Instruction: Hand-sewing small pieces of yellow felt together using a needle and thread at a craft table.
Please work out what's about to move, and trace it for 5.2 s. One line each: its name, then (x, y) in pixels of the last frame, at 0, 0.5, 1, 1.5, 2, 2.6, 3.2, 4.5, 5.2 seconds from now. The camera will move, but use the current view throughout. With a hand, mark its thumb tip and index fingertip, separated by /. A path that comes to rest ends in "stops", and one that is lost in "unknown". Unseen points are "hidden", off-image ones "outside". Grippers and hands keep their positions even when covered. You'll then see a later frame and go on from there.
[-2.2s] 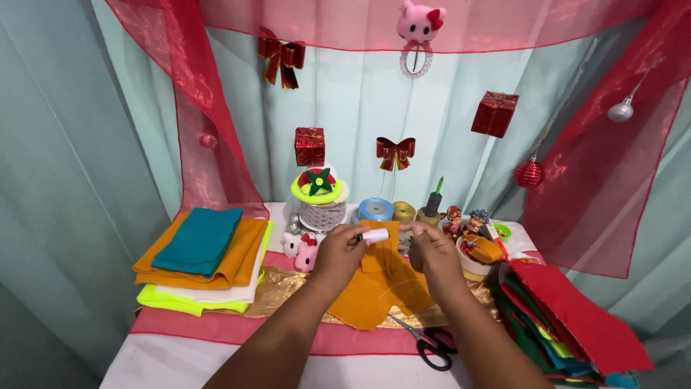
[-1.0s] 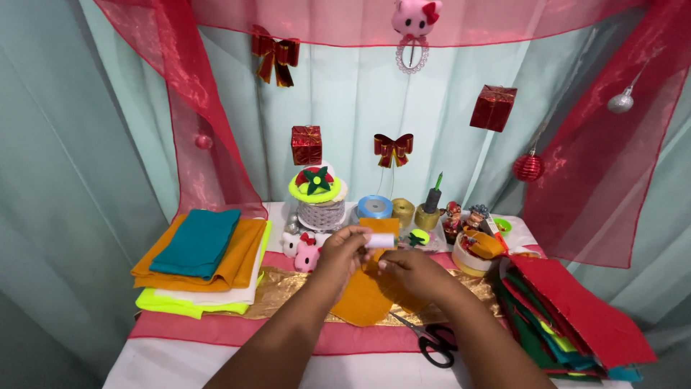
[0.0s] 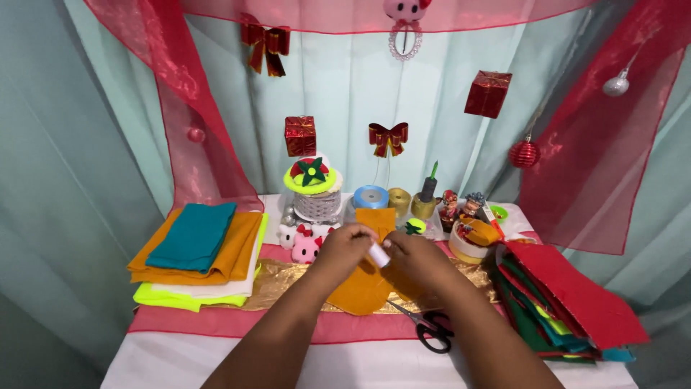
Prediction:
white thread spool: (378, 254) (375, 249) (376, 226) (380, 231) (384, 234) (377, 230) (425, 206) (433, 214) (433, 214)
left hand: (375, 246)/(383, 242) (368, 242)/(373, 237) (365, 229)/(367, 220) (368, 233)/(371, 223) (371, 230)/(375, 226) (365, 226)/(372, 224) (370, 233)/(374, 226) (358, 242)/(367, 242) (383, 235)/(389, 244)
right hand: (389, 245)/(383, 249) (387, 244)/(381, 243) (388, 245)/(381, 245) (404, 219)/(390, 212) (379, 242)/(380, 225) (381, 250)/(385, 215) (431, 208)/(431, 195) (425, 256)/(415, 258) (391, 247)/(385, 245)

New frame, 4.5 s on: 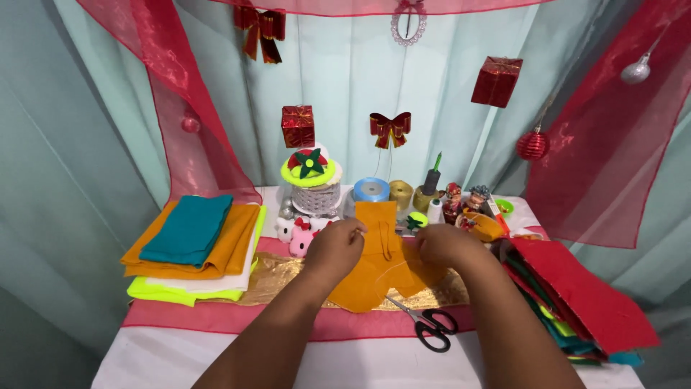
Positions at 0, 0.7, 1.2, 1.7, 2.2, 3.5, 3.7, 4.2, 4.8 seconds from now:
length of white thread with needle: (394, 267) (385, 256) (382, 225) (371, 249) (382, 239) (399, 244) (398, 244) (386, 230) (374, 229)
left hand: (355, 236)/(366, 236) (381, 229)/(388, 239) (351, 205)/(361, 201) (352, 212)/(361, 210) (382, 241)/(389, 244) (389, 257)/(397, 265) (389, 258)/(396, 265) (378, 227)/(387, 238) (371, 227)/(376, 229)
right hand: (425, 251)/(415, 253) (389, 242)/(383, 240) (402, 235)/(392, 233) (388, 260)/(378, 250) (381, 234)/(377, 226) (401, 212)/(399, 210) (399, 213)/(399, 211) (390, 221)/(389, 214) (376, 229)/(376, 226)

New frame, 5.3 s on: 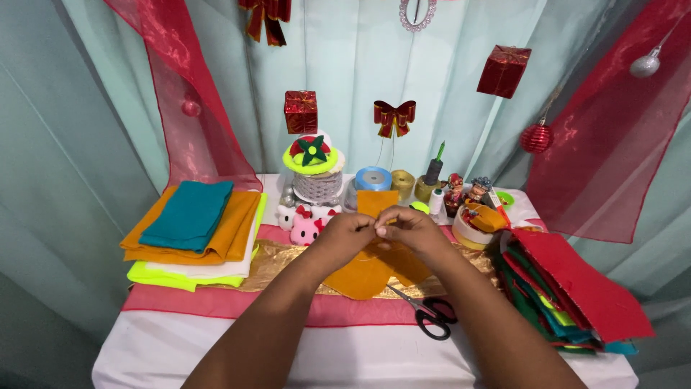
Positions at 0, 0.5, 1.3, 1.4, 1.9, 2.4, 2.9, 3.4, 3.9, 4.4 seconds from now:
length of white thread with needle: (377, 229) (382, 225) (381, 220) (380, 220) (381, 217) (393, 209) (384, 216) stops
left hand: (375, 230)/(380, 240) (372, 214)/(379, 219) (375, 210)/(384, 216) (374, 212)/(382, 214) (377, 213)/(383, 210) (386, 234)/(387, 207) (378, 219)/(380, 212) stops
right hand: (376, 230)/(377, 223) (386, 214)/(387, 209) (383, 213)/(384, 210) (382, 212)/(383, 209) (385, 215)/(382, 206) (397, 208)/(392, 206) (390, 213)/(386, 211) stops

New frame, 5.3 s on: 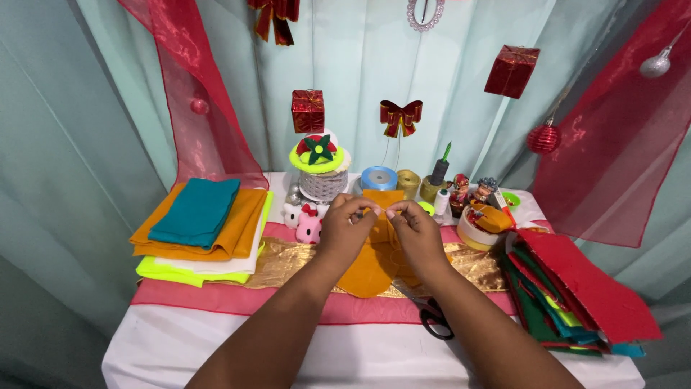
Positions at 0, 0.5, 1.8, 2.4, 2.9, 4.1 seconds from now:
right hand: (390, 209)/(386, 206) (391, 209)/(387, 206) (386, 219)/(385, 212) (382, 221)/(379, 217) (379, 221)/(378, 217) (384, 217)/(388, 210)

